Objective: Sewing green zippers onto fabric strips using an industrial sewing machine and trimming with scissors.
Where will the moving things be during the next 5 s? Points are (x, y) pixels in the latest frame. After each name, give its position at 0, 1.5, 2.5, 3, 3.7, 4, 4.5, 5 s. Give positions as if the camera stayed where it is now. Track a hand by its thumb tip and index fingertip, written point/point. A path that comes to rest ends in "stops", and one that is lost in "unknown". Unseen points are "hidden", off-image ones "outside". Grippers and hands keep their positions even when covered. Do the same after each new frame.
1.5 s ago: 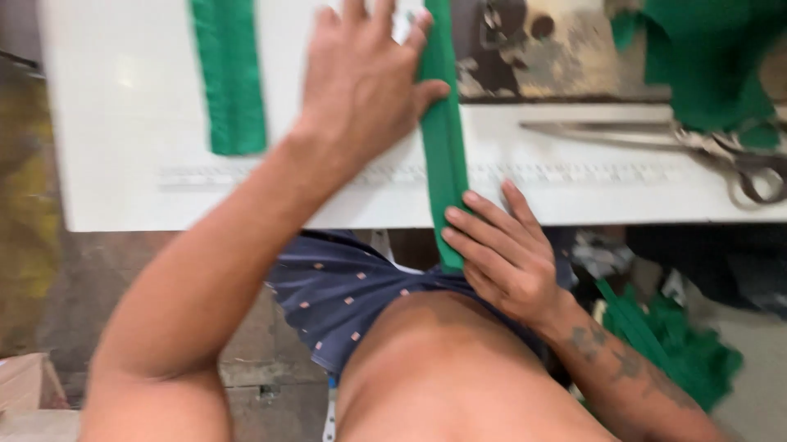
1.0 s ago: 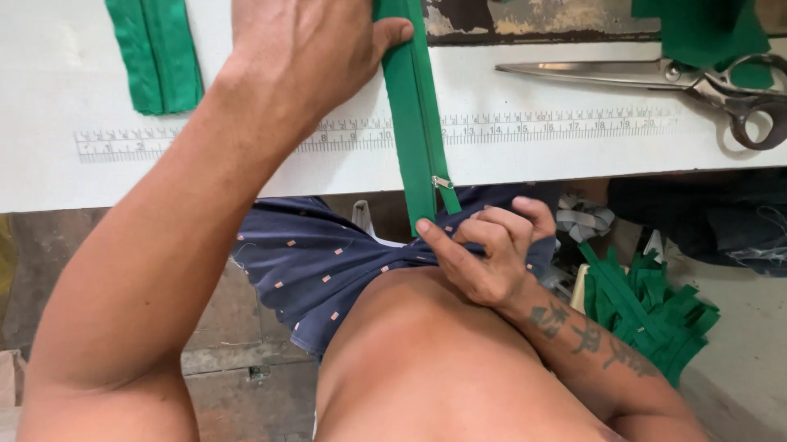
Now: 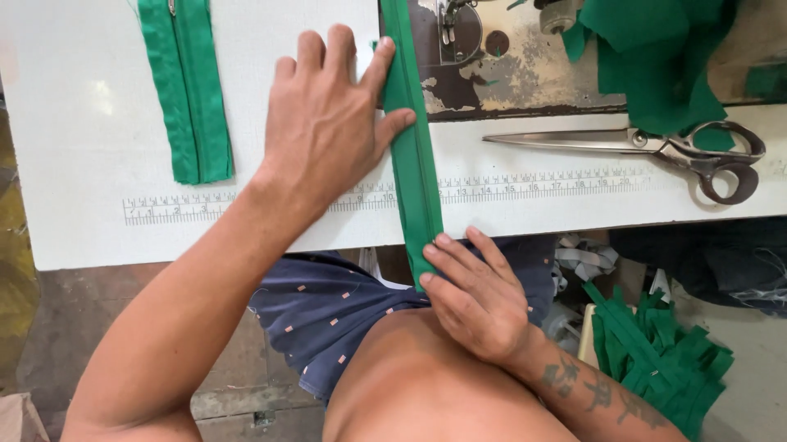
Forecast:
green zipper with fabric strip: (411, 141) (450, 141) (451, 139) (452, 143) (452, 138) (453, 142) (456, 143) (449, 145)
left hand: (416, 116)/(383, 37) (447, 116)/(432, 22) (447, 111)/(439, 21) (454, 117)/(454, 57) (457, 114)/(457, 53) (458, 123)/(458, 58) (459, 122)/(459, 56) (455, 115)/(453, 55)
right hand: (424, 284)/(423, 277) (431, 152)/(438, 68) (437, 150)/(442, 67) (500, 39)/(510, 2) outside (756, 86)/outside (775, 44)/outside (503, 32)/(502, 5)

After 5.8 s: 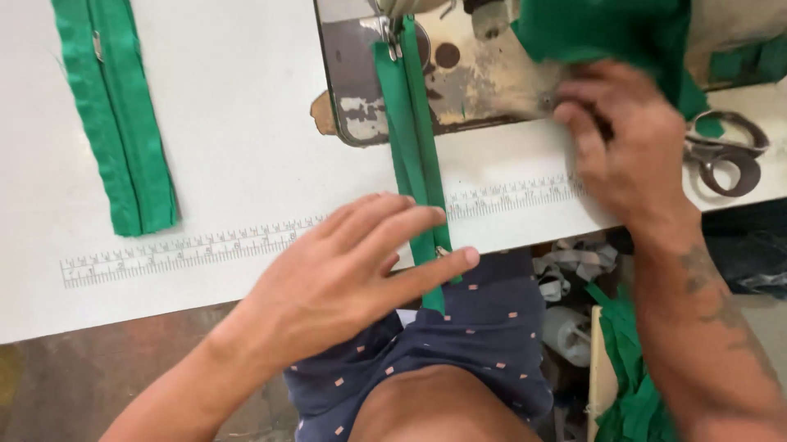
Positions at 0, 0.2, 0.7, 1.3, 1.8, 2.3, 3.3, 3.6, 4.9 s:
green zipper with fabric strip: (416, 160) (417, 154) (420, 149) (416, 152) (413, 150) (416, 152) (413, 150) (405, 112) (401, 77)
large metal scissors: (682, 142) (647, 108) stops
left hand: (397, 261)/(460, 248) (444, 283)/(436, 281) (468, 291)/(474, 277) (396, 160)/(397, 135) (403, 168)/(399, 134) (414, 184)/(407, 146) (421, 197)/(400, 139) (414, 165)/(390, 104) (412, 165)/(418, 178)
right hand: (561, 115)/(565, 98) (559, 125)/(578, 109) (458, 212)/(431, 176) (431, 231)/(413, 207) (425, 230)/(409, 207) (428, 235)/(411, 210) (416, 216)/(406, 158) (415, 184)/(404, 128) (428, 174)/(410, 143)

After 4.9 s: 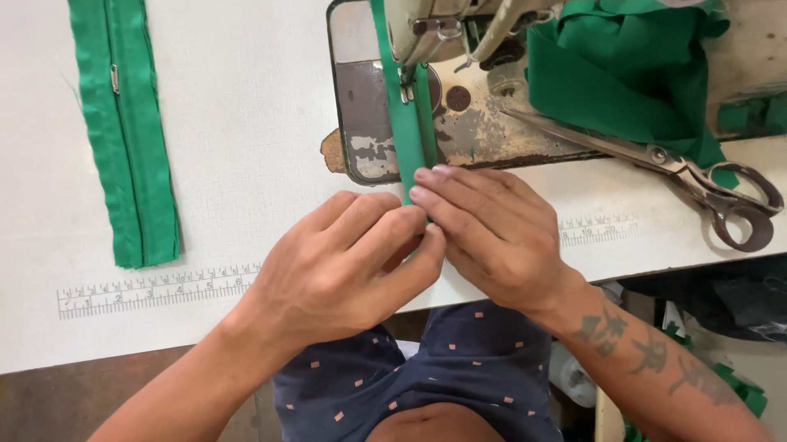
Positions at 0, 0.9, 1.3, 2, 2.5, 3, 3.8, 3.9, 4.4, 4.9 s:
green zipper with fabric strip: (413, 129) (407, 118) (409, 115) (410, 113) (411, 115) (410, 114) (404, 87) (399, 74) (388, 45) (386, 47)
left hand: (421, 220)/(426, 232) (391, 195)/(398, 175) (387, 193)/(390, 181) (397, 210)/(404, 180) (413, 217)/(411, 186) (414, 228)/(417, 193) (416, 209)/(402, 178) (414, 200)/(401, 169) (410, 168)/(402, 145) (399, 170)/(401, 157)
right hand: (436, 224)/(418, 190) (423, 249)/(417, 229) (421, 245)/(415, 229) (417, 244)/(413, 232) (414, 247)/(412, 240) (419, 230)/(428, 177) (426, 219)/(419, 177) (427, 209)/(415, 166) (426, 180)/(416, 129) (442, 178)/(444, 146)

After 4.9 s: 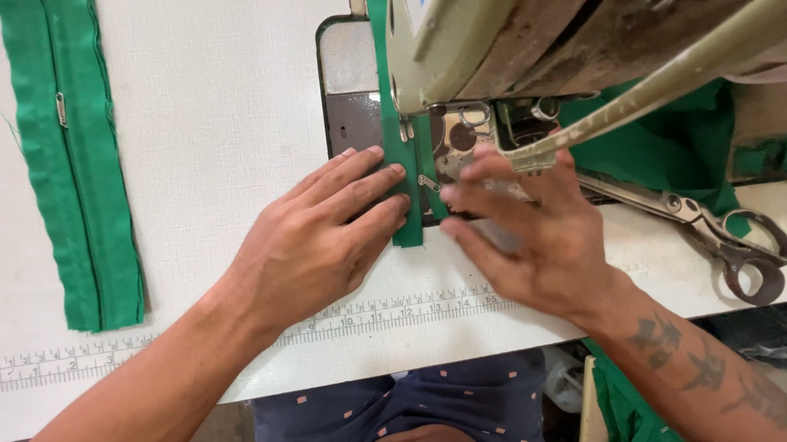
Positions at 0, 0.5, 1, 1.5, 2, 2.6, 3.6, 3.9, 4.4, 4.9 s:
left hand: (398, 221)/(401, 205) (388, 222)/(400, 205) (387, 228)/(403, 211) (387, 225)/(401, 211) (395, 228)/(403, 213) (399, 232)/(399, 217) (397, 237)/(408, 214) (395, 237)/(402, 216) (396, 239)/(404, 209) (405, 252)/(405, 210)
right hand: (445, 227)/(450, 196) (412, 239)/(420, 241) (407, 238)/(425, 253) (406, 239)/(424, 254) (430, 279)/(419, 237) (431, 274)/(425, 211) (415, 294)/(415, 216) (413, 300)/(409, 222) (419, 298)/(415, 225) (412, 292)/(415, 217)

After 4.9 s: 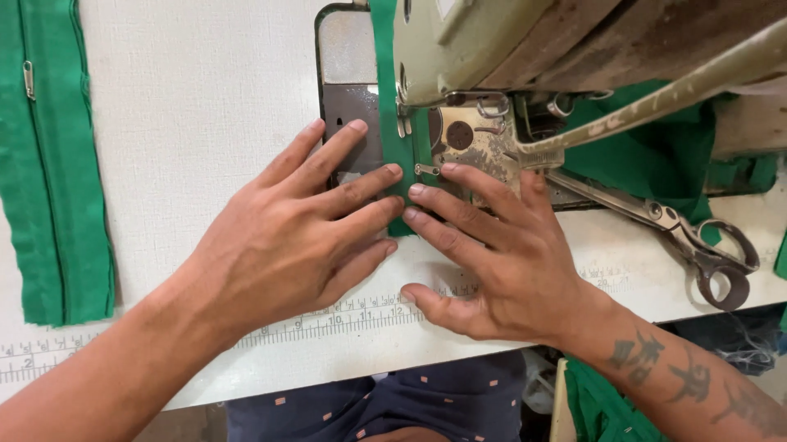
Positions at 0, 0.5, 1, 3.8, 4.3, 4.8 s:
green zipper with fabric strip: (386, 69) (382, 30) (390, 14) (242, 213) (246, 312) (249, 318)
large metal scissors: (655, 212) (655, 212) (655, 212) hidden hidden (479, 365)
left hand: (396, 249)/(397, 207) (374, 144)/(387, 137) (401, 139)/(427, 30) (355, 311)/(375, 247) (360, 341)/(325, 268) (355, 366)/(325, 282)
right hand: (401, 291)/(407, 214) (405, 236)/(405, 169) (403, 233)/(406, 166) unknown

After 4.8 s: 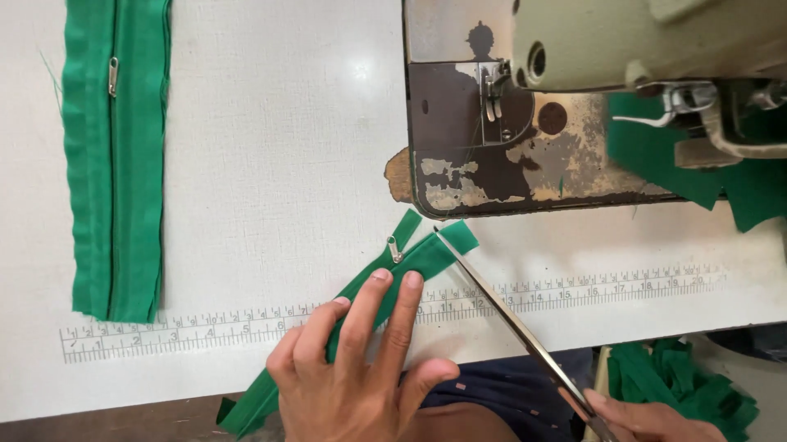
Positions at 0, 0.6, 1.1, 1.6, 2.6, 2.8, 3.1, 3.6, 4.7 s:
green zipper with fabric strip: (344, 313) (317, 261) (385, 330) (357, 333) (497, 316) (482, 333) (483, 280) (551, 311) (551, 311)
large metal scissors: (541, 356) (757, 266) (623, 354) (721, 255) outside stops
large crumpled green fabric scrap: (713, 160) outside outside (756, 111) outside stops
small green fabric rectangle: hidden outside (614, 181) (722, 152) (714, 140) (714, 140) (721, 130) (646, 280) outside
left hand: (456, 367)/(415, 278) (475, 317)/(450, 269) (404, 302)/(410, 289) (442, 309)/(452, 268) (495, 360)/(470, 247) (482, 384)/(462, 271) (480, 308)/(455, 189) (643, 351)/(587, 371) (692, 427)/(695, 413)
right hand: outside/(603, 390) (717, 329)/(742, 228) (754, 387)/(634, 360) (710, 320)/(709, 238) (490, 260)/(487, 175) (489, 197)/(495, 106) (676, 159)/(747, 117) (658, 383)/(669, 370) (674, 367)/(701, 358)

